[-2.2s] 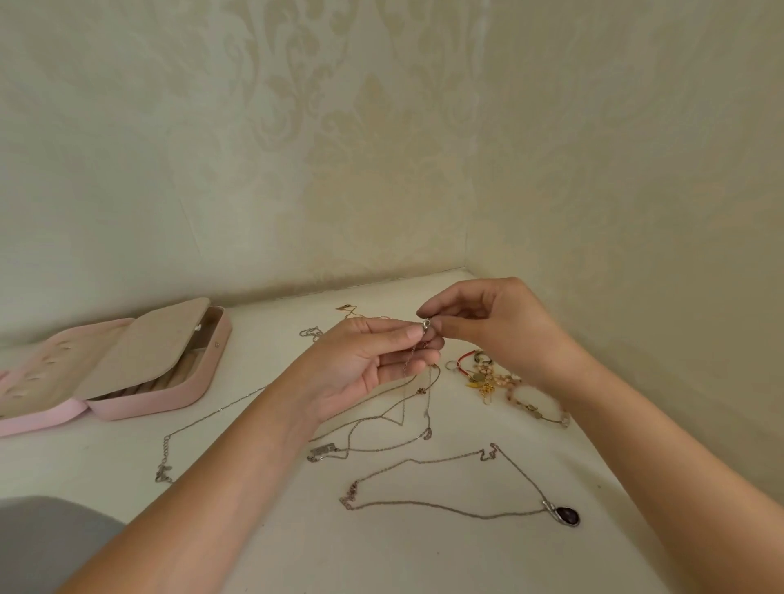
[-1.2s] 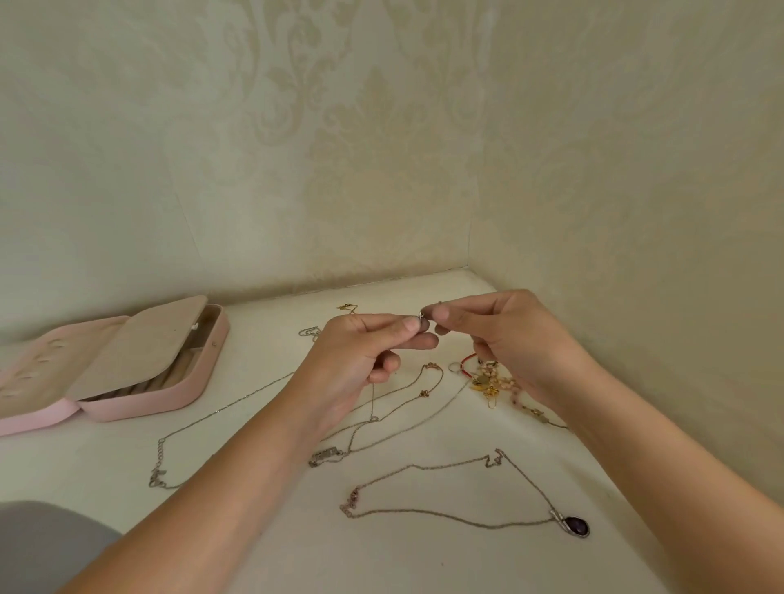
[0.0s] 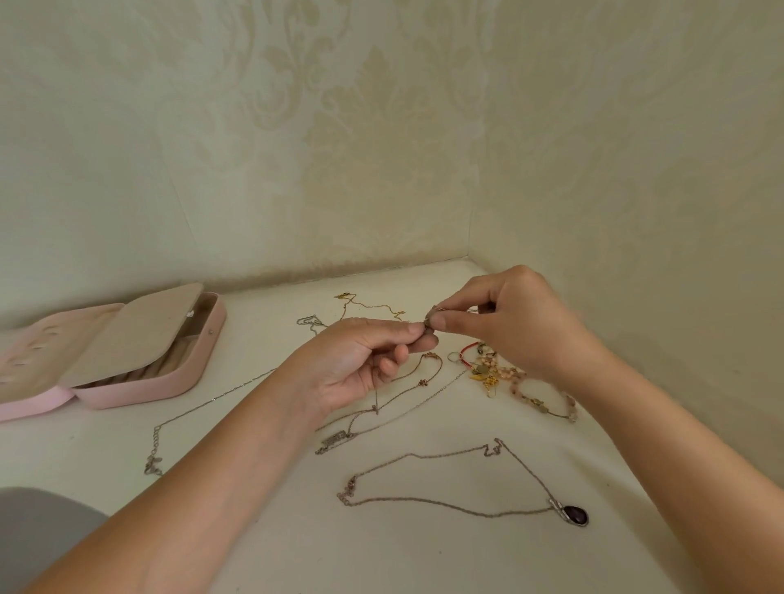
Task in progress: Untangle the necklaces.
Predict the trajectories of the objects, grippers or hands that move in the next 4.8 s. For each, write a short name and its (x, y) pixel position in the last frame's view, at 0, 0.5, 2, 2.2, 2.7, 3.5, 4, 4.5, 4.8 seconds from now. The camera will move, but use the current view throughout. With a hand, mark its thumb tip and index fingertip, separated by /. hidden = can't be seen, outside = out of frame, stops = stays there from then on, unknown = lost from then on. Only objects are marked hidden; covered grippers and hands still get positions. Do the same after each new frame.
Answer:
silver necklace with rectangular pendant: (392, 416) (409, 417) (413, 409) (412, 409) (412, 409) (399, 403) (418, 262) (417, 299) (404, 302)
left hand: (426, 336)/(435, 336) (416, 315)/(436, 314) (416, 309)/(429, 320) (415, 308)/(428, 322) (412, 310)/(432, 319) (413, 293)/(418, 300) (328, 240)/(323, 236) (343, 254)/(349, 253) (391, 252)/(394, 239)
right hand: (429, 314)/(427, 317) (450, 323)/(436, 333) (442, 316)/(437, 305) (437, 317)/(434, 305) (428, 312)/(430, 304) (463, 294)/(450, 285) (503, 256)/(503, 267) (461, 276)/(455, 282) (482, 296)/(488, 284)

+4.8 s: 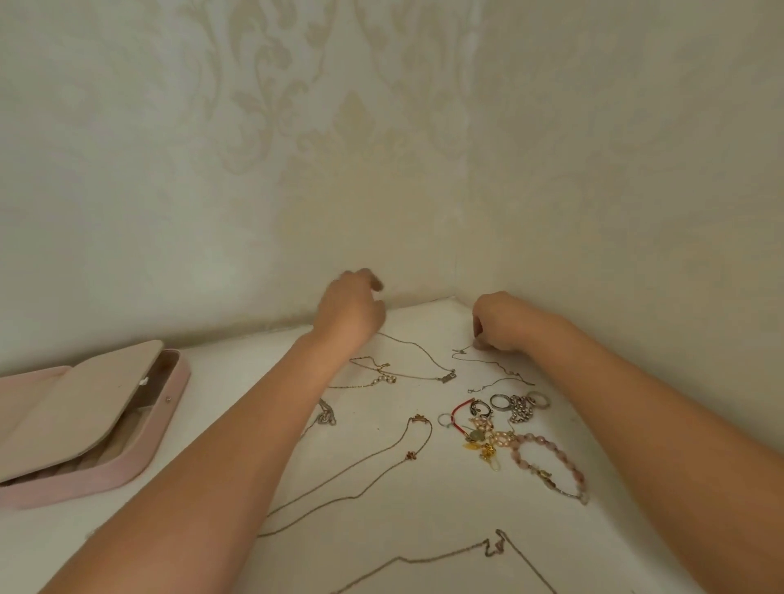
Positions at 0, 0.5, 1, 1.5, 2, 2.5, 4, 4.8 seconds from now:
thin silver necklace with small purple gem: (492, 365) (498, 342) (425, 291) (356, 388) (330, 551) (335, 482) (343, 531) outside
left hand: (374, 298)/(377, 284) (480, 314)/(488, 326) (339, 321)/(347, 338) (143, 426)/(157, 441) (132, 386)/(140, 392) (93, 392)/(110, 377) (66, 407)/(59, 427) (269, 486)/(295, 488)
right hand: (473, 342)/(478, 328) (488, 295)/(471, 298) (552, 235)/(532, 235) (620, 293)/(581, 298) (545, 465)/(534, 446) (584, 479)/(560, 480) (632, 474)/(624, 460) (534, 593)/(531, 577)

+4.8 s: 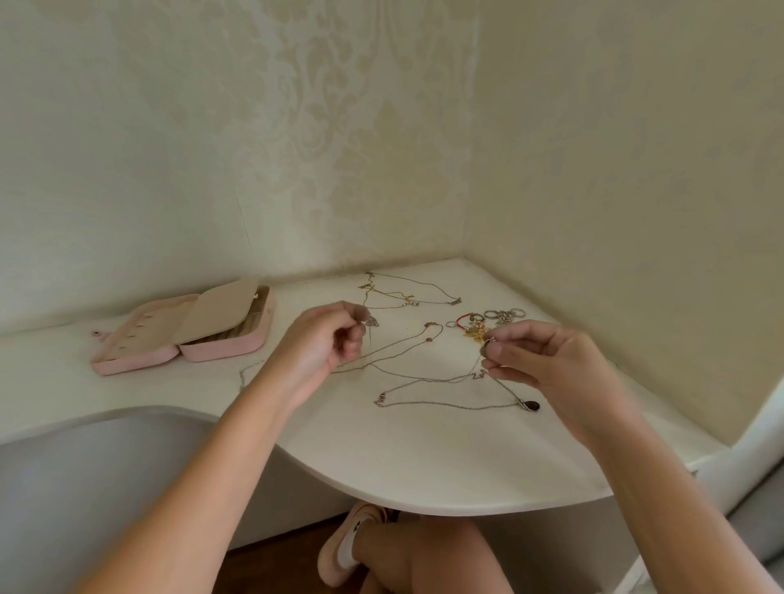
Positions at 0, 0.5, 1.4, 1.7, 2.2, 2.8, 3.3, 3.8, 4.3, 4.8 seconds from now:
thin silver necklace with small purple gem: (423, 377) (384, 395) (475, 413) (480, 419) (478, 418) (497, 405) (522, 397) (533, 398) (482, 438) (471, 351)
left hand: (351, 328)/(367, 321) (278, 275)/(287, 268) (503, 391)/(497, 389) (491, 399)/(486, 404) (489, 403)/(487, 408) (512, 394)/(508, 408) (528, 395)/(516, 399) (541, 411)/(523, 406) (417, 317)/(439, 336) (310, 308)/(325, 314)
right hand: (488, 354)/(486, 346) (536, 375)/(517, 361) (495, 377)/(488, 379) (498, 385)/(488, 390) (492, 389)/(485, 391) (515, 382)/(504, 393) (535, 406)/(526, 396) (536, 421)/(527, 393) (569, 425)/(554, 408) (640, 397)/(640, 389)

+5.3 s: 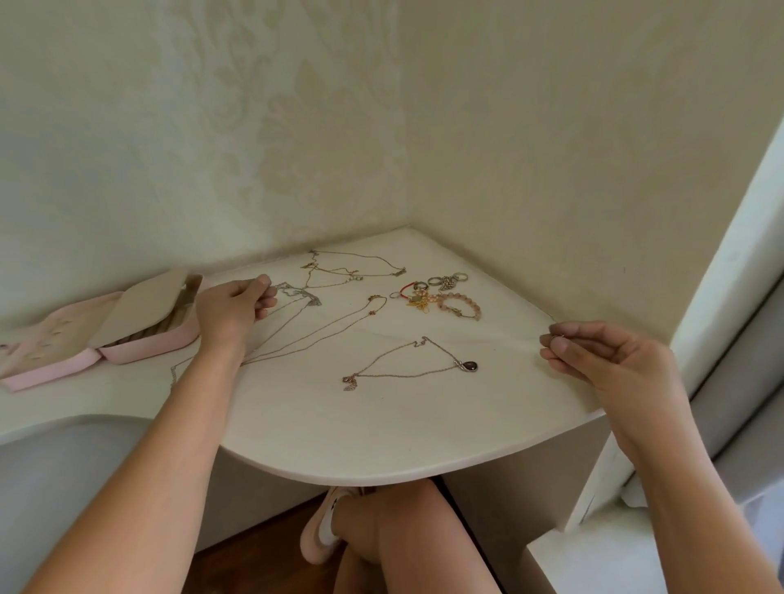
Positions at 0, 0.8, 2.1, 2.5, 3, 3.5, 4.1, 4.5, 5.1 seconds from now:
thin silver necklace with small purple gem: (410, 333) (450, 362) (440, 374) (439, 370) (435, 367) (436, 367) (442, 371) (463, 391) (457, 357)
necklace with dark teardrop pendant: (412, 361) (412, 361) (412, 361) (412, 361) (412, 361) (412, 361) (412, 361) (412, 361) (434, 331)
left hand: (264, 276)/(270, 285) (447, 361)/(442, 363) (474, 416)/(477, 436) (468, 406)/(475, 422) (462, 399)/(466, 416) (468, 406)/(467, 426) (475, 403)/(471, 418) (477, 410)/(480, 397) (456, 359)/(461, 356)
right hand: (552, 340)/(551, 327) (514, 377)/(507, 369) (490, 425)/(477, 407) (481, 412)/(473, 391) (477, 411)/(473, 407) (482, 416)/(473, 399) (481, 407)/(478, 412) (474, 418)/(487, 405) (465, 365)/(454, 363)

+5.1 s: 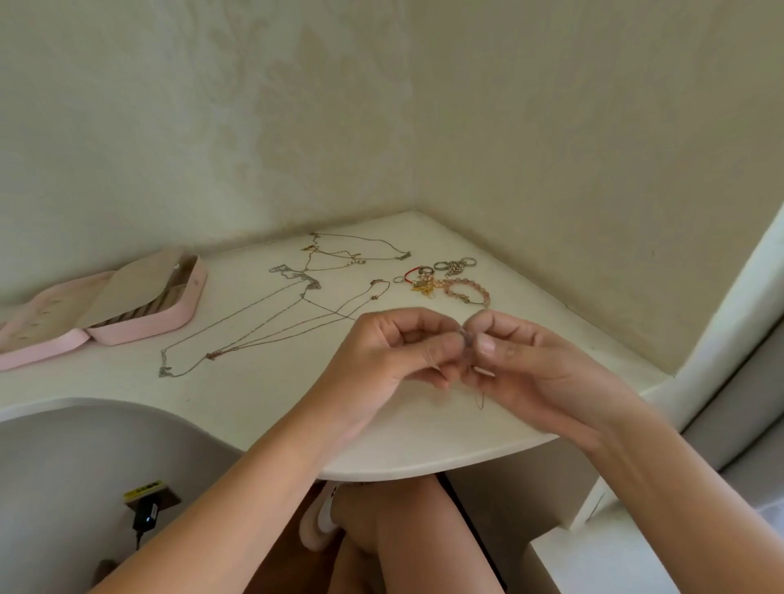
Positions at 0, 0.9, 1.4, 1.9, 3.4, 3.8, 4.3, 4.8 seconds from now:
thin silver necklace with small purple gem: (466, 343) (327, 271) (305, 269) (345, 269) (242, 435) (251, 464) (190, 462) (225, 393)
necklace with dark teardrop pendant: (443, 323) (470, 292) (492, 300) (476, 304) (348, 337) stops
left hand: (464, 345)/(469, 342) (179, 246)/(177, 250) (119, 211)/(117, 213) (270, 223)/(268, 229) (185, 335)/(175, 349) (201, 346)/(204, 352) (211, 331)/(220, 336) (186, 304)/(200, 303)
right hand: (475, 352)/(462, 350) (446, 269)/(438, 276) (474, 287)/(463, 291) (461, 278)/(450, 281) (315, 406)/(314, 431) (295, 369)/(284, 364) (286, 379)/(278, 377) (222, 362)/(221, 371)

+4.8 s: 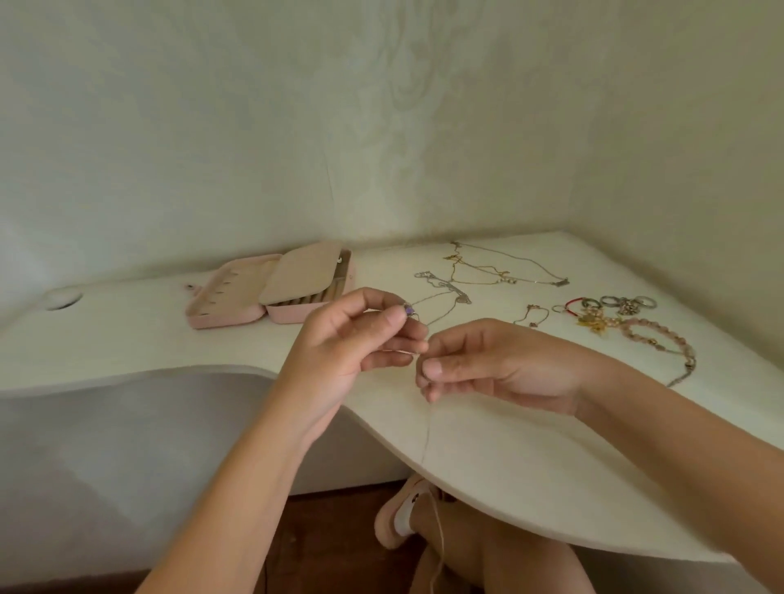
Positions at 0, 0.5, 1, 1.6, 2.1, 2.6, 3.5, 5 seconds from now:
thin silver necklace with small purple gem: (426, 410) (491, 341) (514, 335) (540, 328) (550, 328) (576, 323) (604, 313) (521, 305)
left hand: (405, 316)/(410, 314) (451, 333)/(448, 327) (498, 342)/(491, 344) (538, 336)/(524, 320) (551, 339)/(548, 320) (590, 340)/(584, 318) (594, 325)/(600, 306) (427, 261)/(426, 261)
right hand: (422, 377)/(417, 384) (459, 368)/(443, 350) (527, 335)/(500, 323) (551, 356)/(533, 331) (556, 343)/(546, 341) (552, 352)/(580, 343) (628, 347)/(608, 344) (625, 373)/(647, 357)

